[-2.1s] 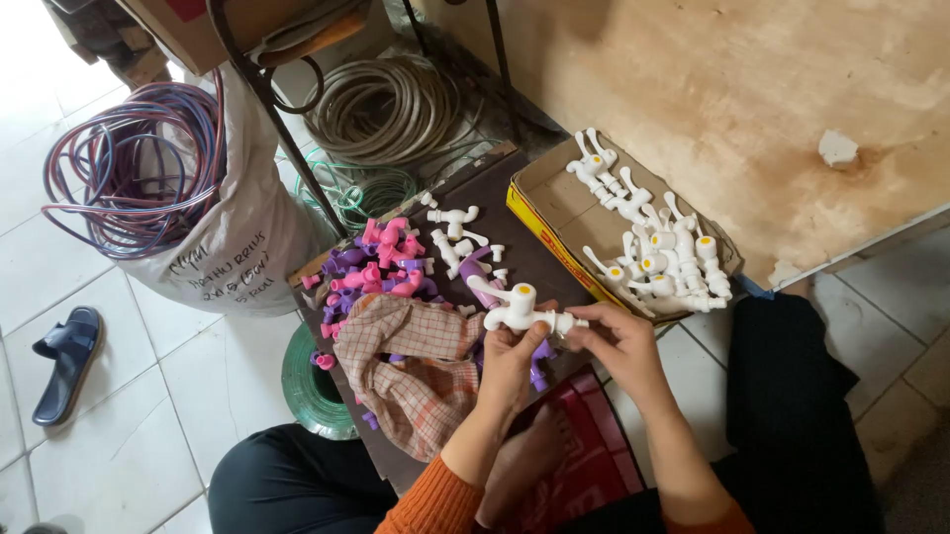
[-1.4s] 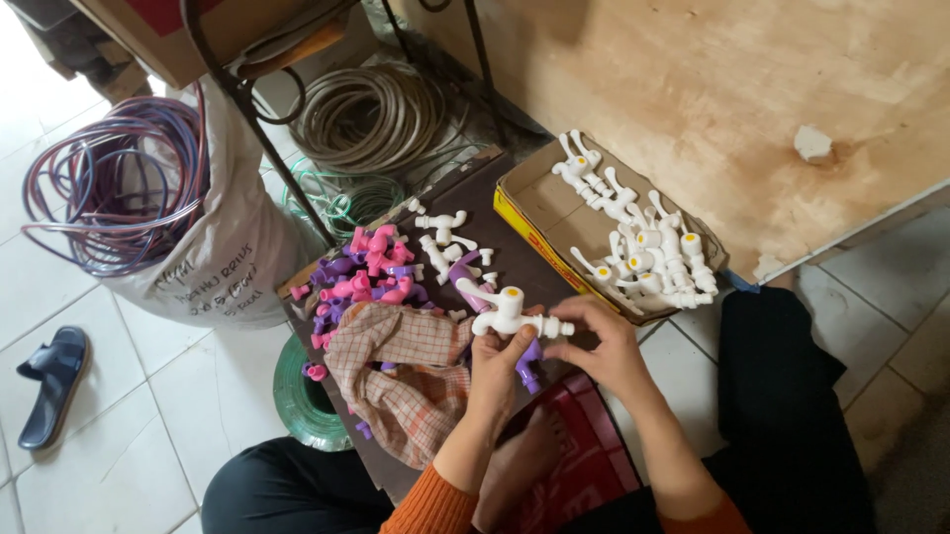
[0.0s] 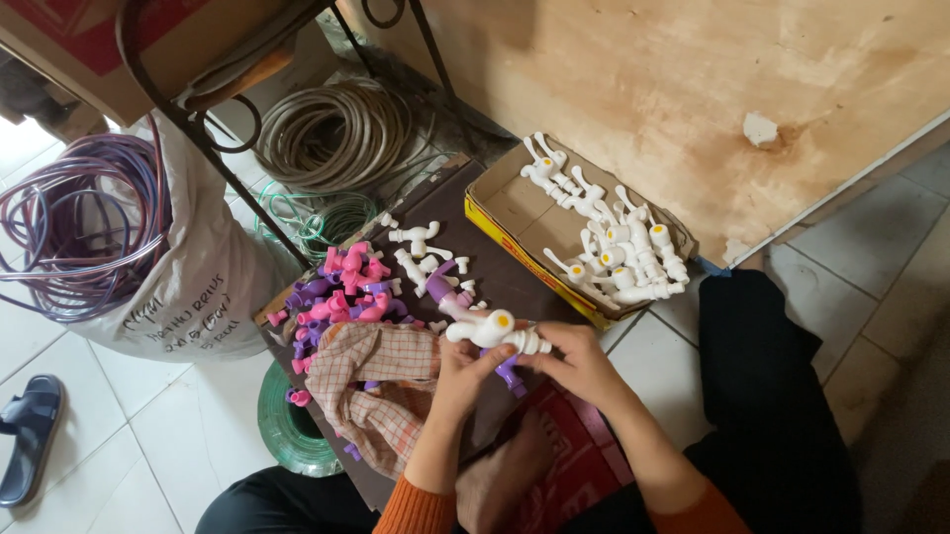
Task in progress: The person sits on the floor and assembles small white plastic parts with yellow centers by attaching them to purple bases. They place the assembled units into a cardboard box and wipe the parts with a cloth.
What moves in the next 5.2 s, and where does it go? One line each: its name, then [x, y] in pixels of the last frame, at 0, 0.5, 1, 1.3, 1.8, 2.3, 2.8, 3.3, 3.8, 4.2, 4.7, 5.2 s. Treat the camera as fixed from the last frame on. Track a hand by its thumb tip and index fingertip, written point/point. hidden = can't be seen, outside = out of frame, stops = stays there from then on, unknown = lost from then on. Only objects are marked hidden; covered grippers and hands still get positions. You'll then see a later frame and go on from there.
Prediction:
white plastic faucet with yellow dot: [491, 331] [495, 332] [609, 269] [636, 256] hidden hidden hidden hidden hidden hidden hidden hidden
white plastic faucet with yellow dot: [539, 175] [539, 175] [539, 175] [538, 168] [555, 221] [477, 325] [443, 344] [434, 339] [450, 344] [451, 352] [456, 347] [465, 343]
left hand: [526, 350]/[509, 321] [528, 358]/[508, 333] [532, 226]/[522, 204] [540, 180]/[543, 149] [534, 222]/[529, 197] [500, 340]/[495, 324] [475, 344]/[473, 339] [462, 335]/[464, 327] [484, 346]/[485, 330] [494, 350]/[474, 330] [494, 350]/[481, 330] [508, 345]/[486, 331]
right hand: [512, 357]/[521, 351] [526, 349]/[524, 347] [618, 286]/[638, 284] [633, 274]/[658, 263] [598, 281]/[625, 244] [527, 334]/[518, 323] [491, 369]/[495, 366] [523, 349]/[515, 335] [515, 358]/[517, 346] [506, 361]/[507, 353] [513, 358]/[509, 342] [523, 342]/[515, 332]

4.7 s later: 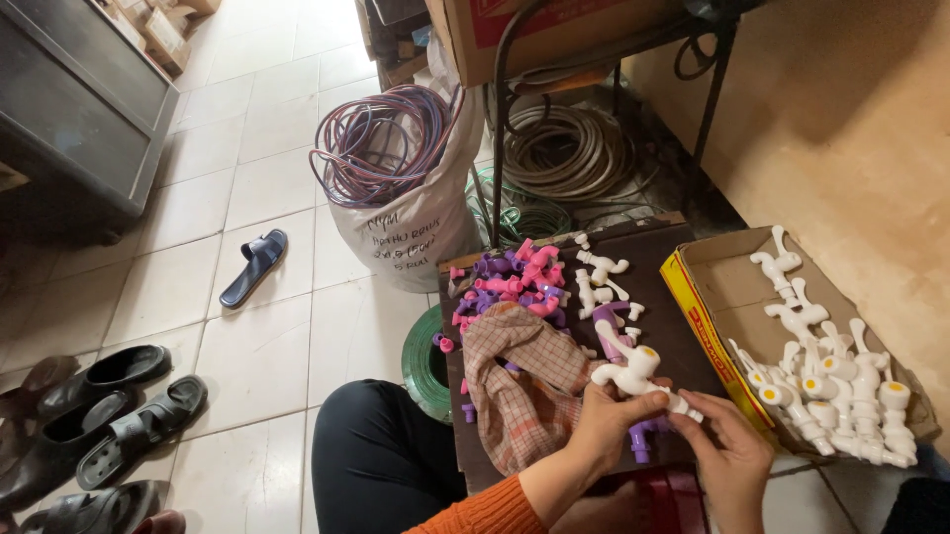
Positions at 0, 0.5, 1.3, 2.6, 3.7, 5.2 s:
white plastic faucet with yellow dot: [632, 374] [637, 375] [641, 382] [713, 371] [850, 378] hidden
white plastic faucet with yellow dot: [779, 266] [779, 266] [779, 266] [779, 266] [779, 266] [632, 381]
left hand: [665, 396]/[654, 373] [677, 400]/[657, 377] [679, 406]/[666, 382] [736, 404]/[722, 373] [761, 376]/[784, 351] [646, 411]/[643, 389]
right hand: [677, 415]/[681, 398] [687, 407]/[682, 394] [702, 396]/[672, 437] [740, 409]/[733, 396] [840, 423]/[865, 427] [660, 426]/[660, 419]

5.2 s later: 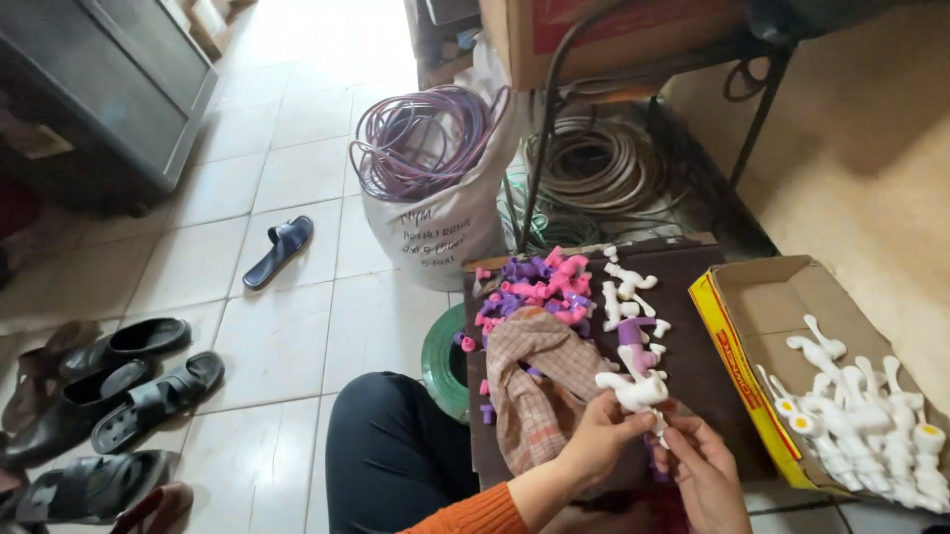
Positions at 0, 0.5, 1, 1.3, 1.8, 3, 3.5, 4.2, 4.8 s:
white plastic faucet with yellow dot: [638, 390] [600, 368] [655, 393] [653, 391] [649, 389] [633, 331] [651, 334] [688, 339] [676, 348]
left hand: [656, 418]/[652, 397] [627, 382]/[622, 361] [678, 410]/[672, 399] [688, 408]/[676, 398] [685, 403]/[673, 396] [665, 346]/[655, 335] [681, 357]/[669, 340] [722, 370]/[703, 345] [720, 380]/[698, 352]
right hand: [668, 435]/[667, 427] [688, 430]/[691, 402] [737, 437]/[741, 424] [718, 427]/[729, 415] [706, 427]/[718, 413] [675, 366]/[681, 352] [683, 367]/[705, 345] [716, 378]/[739, 359] [709, 383]/[710, 380]

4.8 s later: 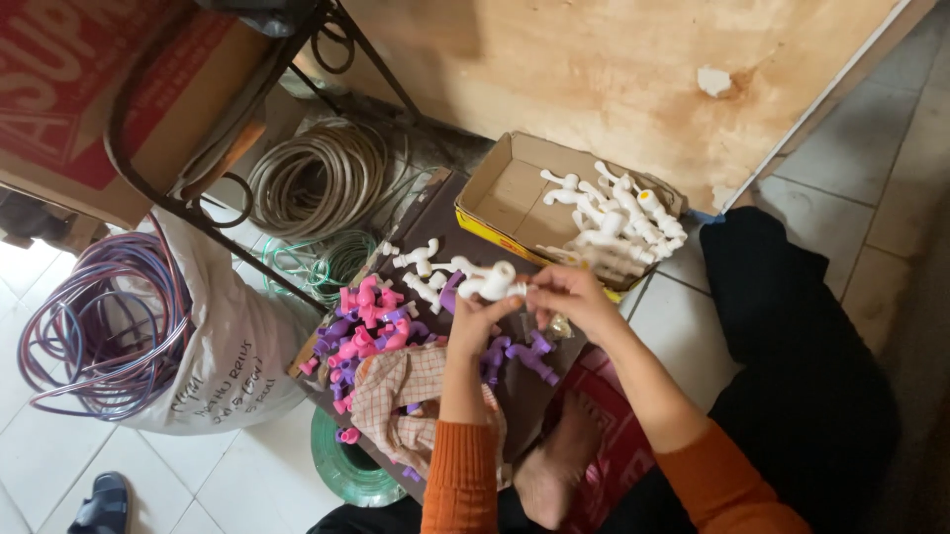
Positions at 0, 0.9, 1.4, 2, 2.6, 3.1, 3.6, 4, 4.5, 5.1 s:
white plastic faucet with yellow dot: [493, 283] [467, 304] [444, 316] [411, 337] [420, 312] [420, 317] [417, 319] [418, 319] [418, 319] [412, 292]
white plastic faucet with yellow dot: [567, 193] [567, 193] [567, 193] [567, 193] [567, 193] [543, 204] [513, 180] [496, 171] [483, 174] [479, 174]
left hand: [531, 288]/[508, 275] [508, 316]/[490, 299] [480, 319]/[468, 303] [440, 331]/[428, 317] [450, 308]/[443, 295] [449, 313]/[443, 300] [447, 315]/[443, 303] [448, 321]/[447, 303] [447, 321]/[444, 305] [460, 316]/[441, 295]
right hand: [529, 295]/[529, 290] [500, 325]/[506, 316] [507, 295]/[509, 288] [530, 278]/[529, 273] [507, 279]/[513, 277] [554, 212]/[547, 197] [520, 189]/[520, 171] [500, 177]/[505, 165] [488, 181]/[490, 160] [435, 307]/[429, 286]

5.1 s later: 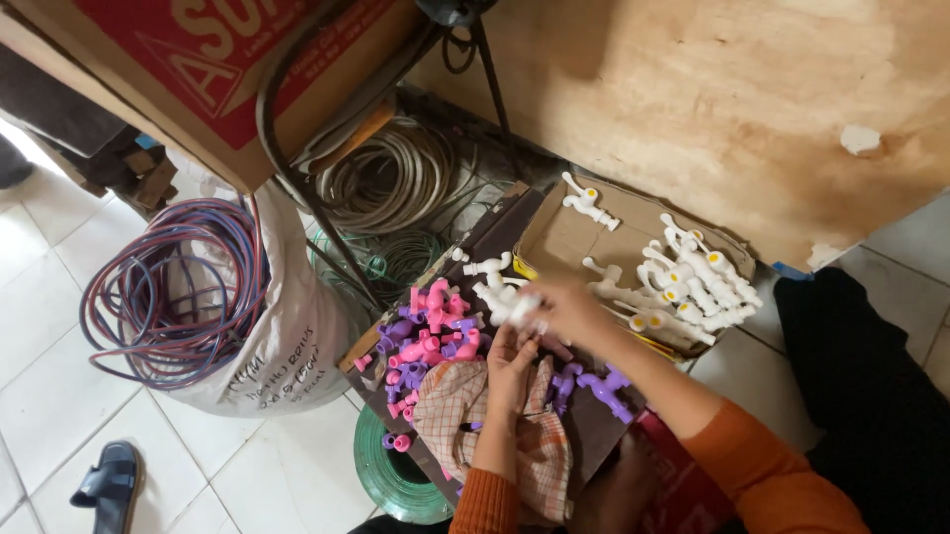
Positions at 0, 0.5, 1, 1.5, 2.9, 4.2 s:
white plastic faucet with yellow dot: [508, 306] [579, 207] stops
white plastic faucet with yellow dot: [609, 283] [609, 283] [609, 283] [609, 287] [575, 226] [580, 222]
right hand: [523, 325]/[519, 301] [583, 219]/[584, 202] [580, 218]/[585, 202] [601, 288]/[612, 276] [573, 228]/[581, 206] [673, 282]/[682, 264]

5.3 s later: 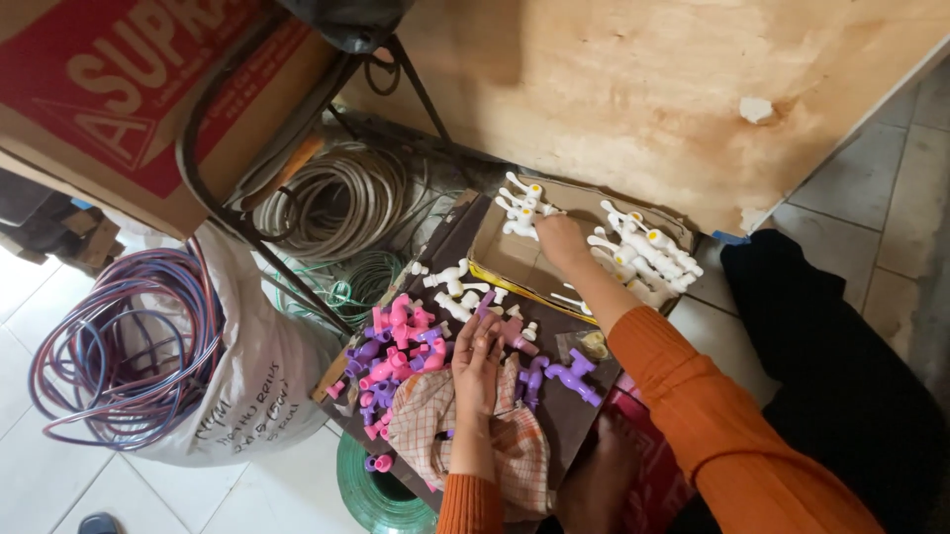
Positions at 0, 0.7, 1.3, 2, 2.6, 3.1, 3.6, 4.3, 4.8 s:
white plastic faucet with yellow dot: [546, 223] [517, 273] [485, 308] [486, 309] [491, 309] stops
white plastic faucet with yellow dot: hidden hidden [638, 238] [613, 238] [521, 230] stops
white plastic faucet with yellow dot: hidden hidden hidden hidden [656, 243] [656, 243] [657, 243] [559, 216] [514, 235]
left hand: [483, 337]/[476, 315] [508, 275]/[495, 268] [475, 312]/[472, 303] [475, 315]/[473, 302] [479, 314]/[474, 300] [479, 312]/[479, 304] stops
right hand: [543, 232]/[544, 231] [550, 293]/[542, 274] [653, 264]/[655, 246] [622, 254]/[627, 230] [533, 242]/[532, 232] [537, 226]/[535, 225] [657, 241]/[670, 229] [559, 235]/[562, 210] [518, 242]/[515, 223]

